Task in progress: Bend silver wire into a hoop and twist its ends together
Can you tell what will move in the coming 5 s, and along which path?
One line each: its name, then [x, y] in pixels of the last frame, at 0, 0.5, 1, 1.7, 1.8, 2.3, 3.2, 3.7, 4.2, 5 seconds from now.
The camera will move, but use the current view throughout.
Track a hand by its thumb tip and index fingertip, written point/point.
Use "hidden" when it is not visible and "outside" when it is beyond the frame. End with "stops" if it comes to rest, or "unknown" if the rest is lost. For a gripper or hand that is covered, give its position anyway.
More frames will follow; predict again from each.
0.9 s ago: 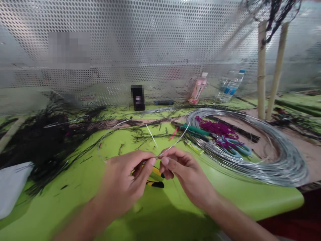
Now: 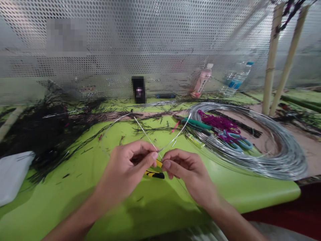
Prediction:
short thin binding wire: [153, 147] [152, 149] [181, 185] [152, 150] [156, 153] [156, 136] [149, 136] [151, 142] [156, 153] [158, 161]
left hand: [158, 154]/[158, 155] [157, 155]/[157, 161] [159, 160]/[158, 167] [156, 159]/[156, 168] [156, 159]/[156, 168] [156, 158]/[156, 168] [155, 157]/[154, 159] [155, 158]/[156, 158] [153, 155]/[154, 156] [154, 155]/[157, 159]
right hand: [161, 164]/[162, 165] [163, 169]/[161, 171] [171, 171]/[166, 174] [158, 158]/[159, 160] [159, 155]/[161, 159] [165, 155]/[164, 157] [161, 155]/[157, 152] [162, 154]/[159, 152] [160, 151]/[161, 157] [159, 157]/[160, 158]

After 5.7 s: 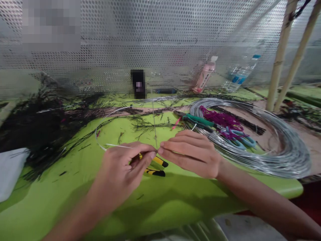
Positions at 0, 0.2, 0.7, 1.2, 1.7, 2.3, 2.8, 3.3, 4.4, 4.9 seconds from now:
short thin binding wire: [155, 142] [156, 141] [153, 137] [157, 151] [155, 152] [159, 134] [153, 138] [152, 136] [144, 149] [161, 168]
right hand: [165, 155]/[160, 153] [165, 157]/[159, 153] [165, 153]/[159, 148] [162, 149]/[159, 154] [165, 157]/[161, 155] [155, 152]/[159, 156] [162, 158]/[158, 154] [163, 155]/[156, 152] [166, 159]/[155, 152] [157, 156]/[159, 156]

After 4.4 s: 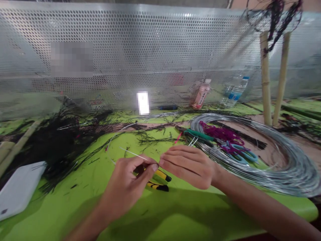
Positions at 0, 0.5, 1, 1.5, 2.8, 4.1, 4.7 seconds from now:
short thin binding wire: [150, 162] [166, 180] [164, 147] [161, 149] [169, 180] [161, 151] [158, 155]
left hand: [157, 164]/[159, 171] [157, 167]/[159, 171] [158, 165]/[160, 168] [158, 165]/[160, 167] [156, 166]/[157, 167] [160, 171]/[160, 175] [157, 170]/[158, 177]
right hand: [169, 171]/[160, 165] [162, 169]/[163, 169] [158, 160]/[165, 171] [164, 159]/[166, 160] [161, 166]/[163, 164] [162, 161]/[162, 166] [164, 170]/[161, 168]

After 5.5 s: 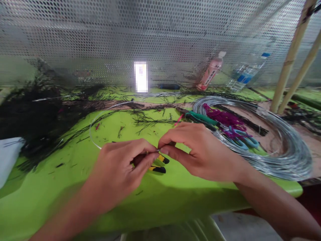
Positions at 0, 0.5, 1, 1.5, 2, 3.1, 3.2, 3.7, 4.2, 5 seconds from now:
short thin binding wire: [159, 151] [155, 162] [154, 158] [152, 147] [153, 139] [154, 152] [158, 159] [155, 146] [154, 130] [158, 150]
right hand: [162, 148]/[161, 151] [160, 155]/[155, 149] [155, 146]/[155, 149] [159, 151]/[157, 147] [162, 158]/[157, 151] [164, 155]/[159, 151] [163, 154]/[159, 150] [158, 148]/[159, 152] [159, 158]/[157, 156] [160, 149]/[161, 154]

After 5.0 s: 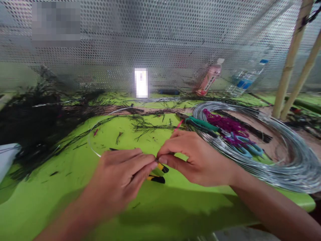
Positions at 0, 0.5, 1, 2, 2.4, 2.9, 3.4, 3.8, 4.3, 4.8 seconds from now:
short thin binding wire: [156, 159] [157, 172] [166, 195] [156, 150] [152, 137] [150, 133] [152, 162] [155, 160] [164, 194] [160, 135]
left hand: [154, 163]/[155, 166] [150, 163]/[146, 177] [153, 165]/[148, 177] [149, 166]/[149, 171] [152, 166]/[153, 169] [148, 165]/[144, 178] [149, 165]/[149, 170] [146, 166]/[148, 170] [148, 166]/[147, 175] [152, 165]/[150, 168]
right hand: [159, 158]/[160, 164] [164, 164]/[157, 158] [157, 166]/[158, 160] [151, 160]/[154, 162] [155, 154]/[159, 168] [158, 167]/[149, 159] [155, 162]/[156, 161] [161, 159]/[153, 161] [156, 166]/[155, 163] [152, 166]/[154, 166]

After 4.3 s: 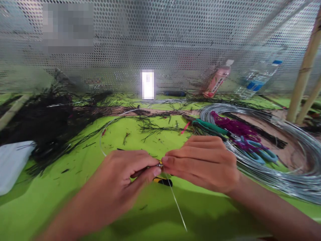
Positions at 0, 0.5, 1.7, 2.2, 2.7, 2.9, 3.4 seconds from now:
silver wire hoop: [151, 137] [147, 136] [140, 139] [141, 135] [134, 136] [131, 139] [141, 137]
short thin binding wire: [175, 197] [169, 137] [159, 152] [164, 133] [165, 163] [167, 165] [174, 185]
left hand: [158, 167]/[157, 177] [162, 167]/[159, 170] [155, 168]/[164, 166] [159, 164]/[160, 165] [156, 168]/[164, 165] [155, 167]/[161, 165] [159, 165]/[159, 166]
right hand: [165, 168]/[165, 164] [161, 167]/[163, 168] [163, 158]/[166, 164] [171, 165]/[165, 158] [168, 160]/[167, 164] [167, 162]/[164, 167] [169, 167]/[165, 165]

